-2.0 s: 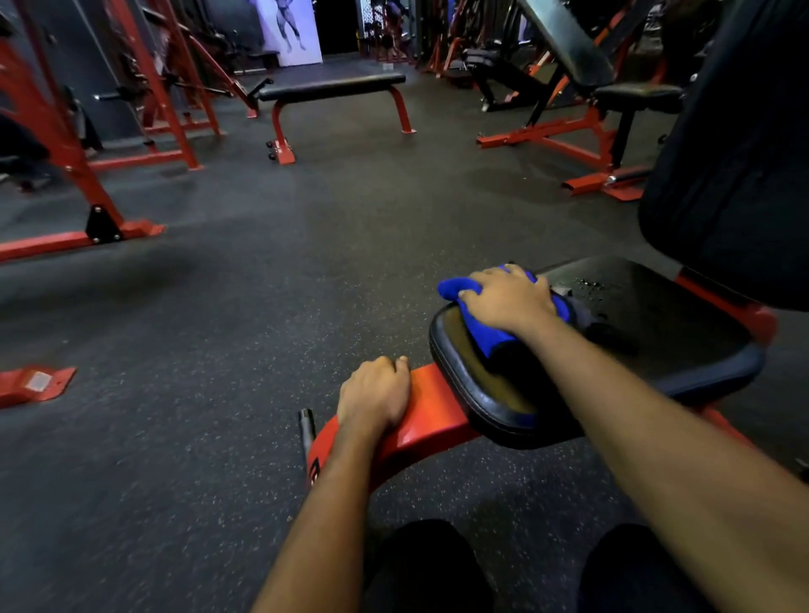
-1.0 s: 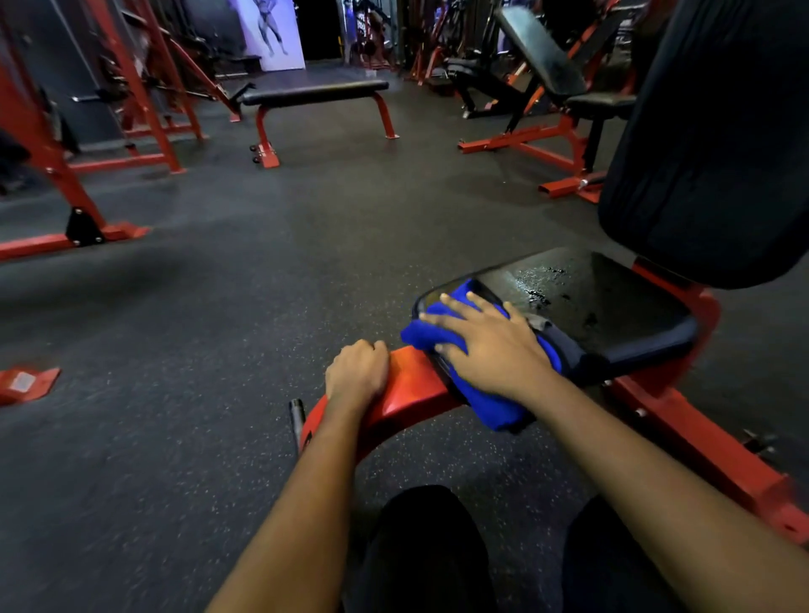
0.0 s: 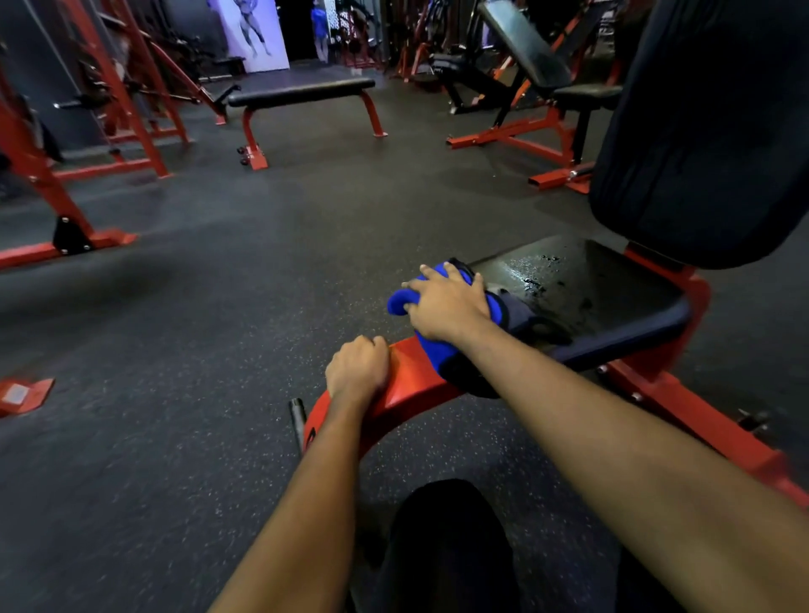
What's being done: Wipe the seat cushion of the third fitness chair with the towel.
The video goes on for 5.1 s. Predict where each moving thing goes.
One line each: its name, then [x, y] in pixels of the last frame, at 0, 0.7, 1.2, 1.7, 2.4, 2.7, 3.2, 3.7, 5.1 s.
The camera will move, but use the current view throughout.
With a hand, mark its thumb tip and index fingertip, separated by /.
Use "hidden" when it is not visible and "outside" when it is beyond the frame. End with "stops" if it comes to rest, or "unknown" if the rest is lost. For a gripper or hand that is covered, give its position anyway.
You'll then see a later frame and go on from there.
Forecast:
blue towel: [453, 322] [542, 336] [534, 325] [516, 310] [513, 298] [508, 287] [518, 295] [585, 324] [563, 285]
left hand: [373, 339]/[368, 354] [373, 337]/[367, 352] [374, 337]/[368, 352] [373, 334]/[366, 349] [373, 334]/[366, 349] [373, 333]/[367, 349] [373, 333]/[367, 349] [403, 283]/[403, 305] [440, 239]/[421, 267]
right hand: [409, 309]/[403, 283] [507, 306]/[507, 280] [486, 300]/[495, 272] [474, 296]/[470, 269] [476, 286]/[469, 260] [471, 276]/[466, 255] [476, 286]/[469, 262] [541, 300]/[540, 274] [525, 273]/[513, 249]

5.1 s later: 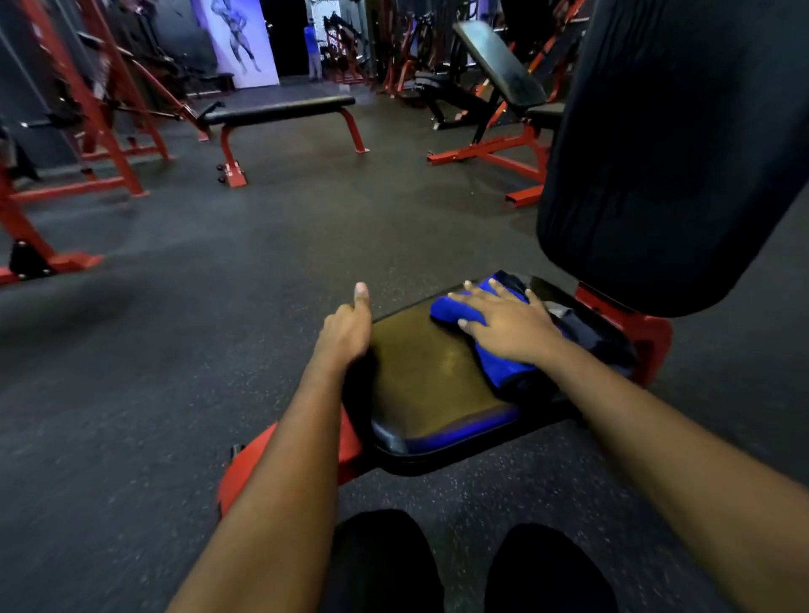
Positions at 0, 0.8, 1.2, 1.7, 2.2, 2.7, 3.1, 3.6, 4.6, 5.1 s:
blue towel: [501, 334] [486, 316] [498, 301] [509, 297] [518, 302] [560, 333] [563, 360] [536, 378] [481, 346] [443, 331]
left hand: [361, 287]/[350, 313] [364, 294]/[355, 319] [364, 293]/[355, 319] [364, 294]/[354, 320] [364, 296]/[354, 319] [365, 299]/[353, 321] [362, 299]/[353, 321] [362, 296]/[354, 320] [347, 292]/[347, 314] [299, 334]/[322, 374]
right hand: [459, 321]/[448, 293] [446, 305]/[438, 280] [472, 283]/[472, 268] [482, 276]/[486, 260] [493, 283]/[494, 261] [526, 308]/[530, 284] [523, 335]/[529, 302] [493, 354]/[486, 315] [442, 335]/[429, 306] [410, 323]/[403, 302]

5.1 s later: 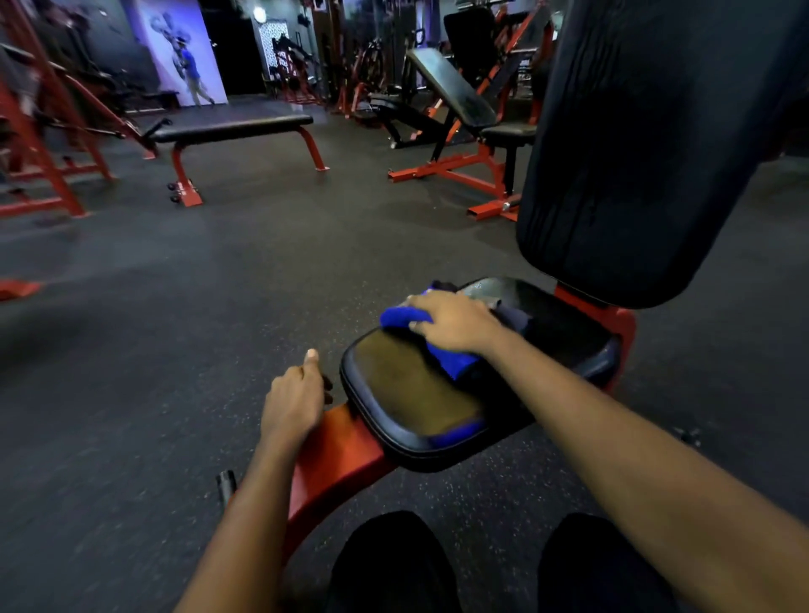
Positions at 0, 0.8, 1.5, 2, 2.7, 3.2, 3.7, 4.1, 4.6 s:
blue towel: [445, 334] [449, 365] [418, 409] [507, 388] [502, 405] [544, 378] [580, 358] [572, 342] [559, 319]
left hand: [313, 342]/[330, 382] [313, 398]/[302, 408] [306, 401]/[307, 413] [375, 304]/[369, 322] [367, 308]/[363, 326] stops
right hand: [413, 328]/[404, 308] [413, 357]/[400, 324] [371, 383]/[368, 355] [483, 366]/[507, 344] [482, 380]/[554, 376] [521, 352]/[607, 377] [604, 323]/[660, 340] [588, 316]/[599, 310] [561, 306]/[569, 301]

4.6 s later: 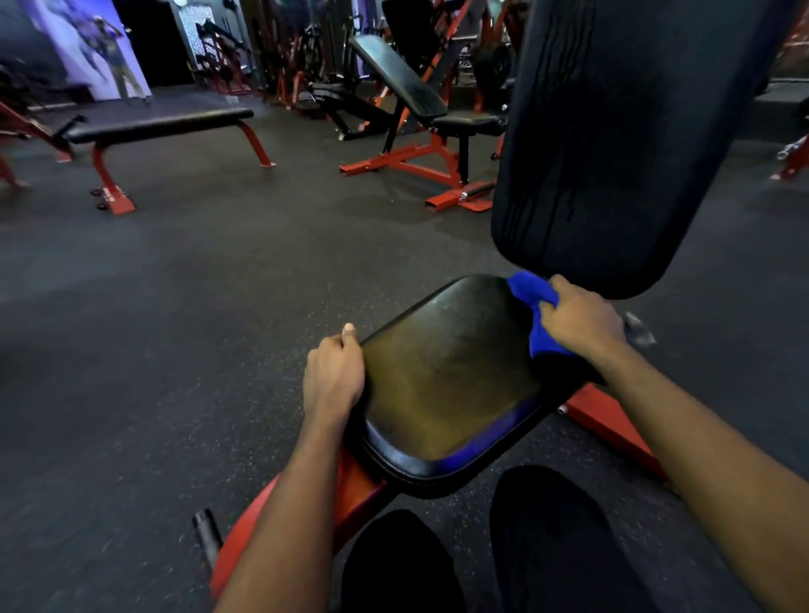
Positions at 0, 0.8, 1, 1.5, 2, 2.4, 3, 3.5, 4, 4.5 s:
blue towel: [546, 316] [470, 284] [479, 292] [461, 282] [450, 295] [444, 297] [381, 339] [369, 353] [357, 385] [367, 394]
left hand: [346, 324]/[345, 343] [347, 322]/[350, 346] [346, 322]/[350, 350] [347, 322]/[352, 360] [344, 322]/[342, 361] [341, 324]/[339, 351] [263, 417]/[276, 453] [261, 439]/[258, 458] [262, 436]/[260, 453] [257, 448]/[259, 457]
right hand: [547, 303]/[554, 298] [464, 270]/[458, 265] [459, 278]/[454, 271] [448, 274]/[445, 273] [426, 281]/[430, 275] [428, 286]/[422, 283] [346, 341]/[342, 331] [333, 350]/[328, 346] [310, 396]/[321, 394] [312, 434]/[306, 421]

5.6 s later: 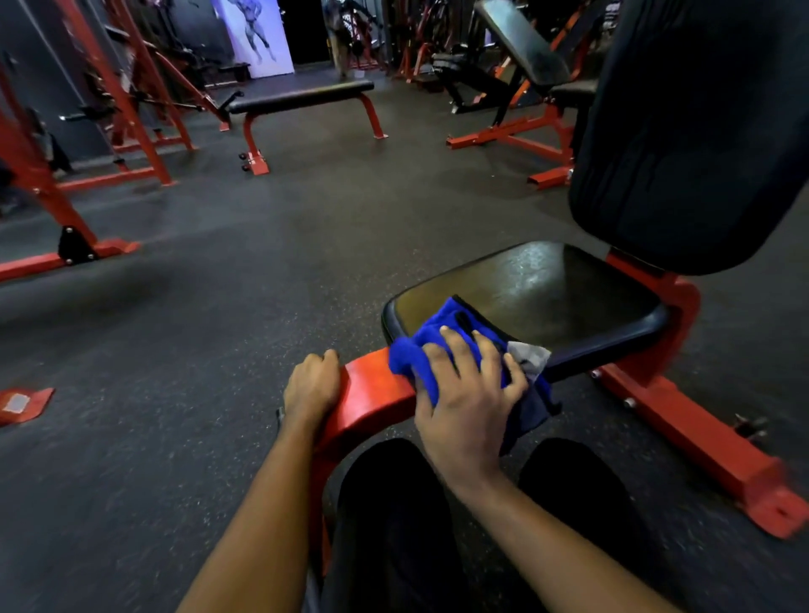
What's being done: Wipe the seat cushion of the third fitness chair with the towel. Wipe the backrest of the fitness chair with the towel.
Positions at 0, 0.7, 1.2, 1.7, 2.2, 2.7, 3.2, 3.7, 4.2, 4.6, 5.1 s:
blue towel: [468, 367] [540, 234] [596, 232] [684, 166] [696, 181] [737, 134] [726, 159] [671, 175] [614, 189] [612, 192] [600, 189]
left hand: [326, 357]/[325, 371] [502, 208]/[527, 173] [572, 190]/[554, 194] [716, 106]/[693, 147] [767, 175]/[708, 138] outside/[785, 74] [796, 166]/[769, 113] [716, 148]/[667, 115] [641, 153]/[595, 161] [638, 163]/[589, 172] [620, 171]/[577, 178]
right hand: [425, 376]/[432, 351] [557, 164]/[544, 168] [623, 184]/[627, 187] outside outside outside outside outside outside outside outside

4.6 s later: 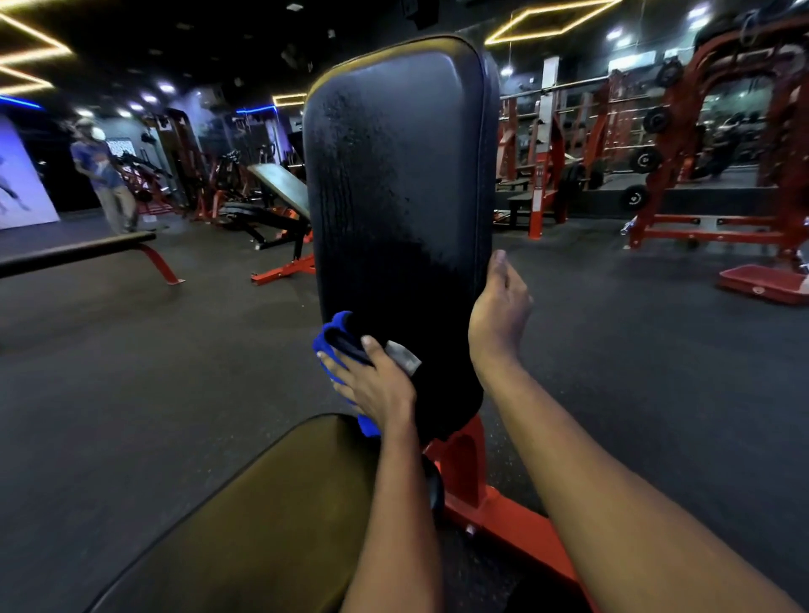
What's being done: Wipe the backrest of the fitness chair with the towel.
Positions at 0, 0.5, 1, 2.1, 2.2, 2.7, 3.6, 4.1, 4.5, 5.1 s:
blue towel: [356, 367] [346, 364] [346, 366] [354, 369] [356, 371] [416, 327] [431, 211] [424, 201] [426, 215] [435, 108]
left hand: [366, 339]/[332, 348] [356, 347]/[324, 355] [356, 352]/[324, 360] [359, 353]/[328, 361] [363, 358]/[333, 366] [465, 317]/[422, 280] [478, 205]/[444, 152] [474, 191]/[433, 137] [475, 210]/[440, 156] [474, 116]/[465, 47]
right hand: [506, 254]/[493, 253] [507, 257]/[484, 273] [505, 258]/[477, 273] [502, 256]/[470, 270] [501, 254]/[469, 274] [490, 256]/[469, 265] [488, 241]/[465, 270] [500, 170]/[473, 180] [494, 172]/[469, 183] [497, 166]/[470, 181]

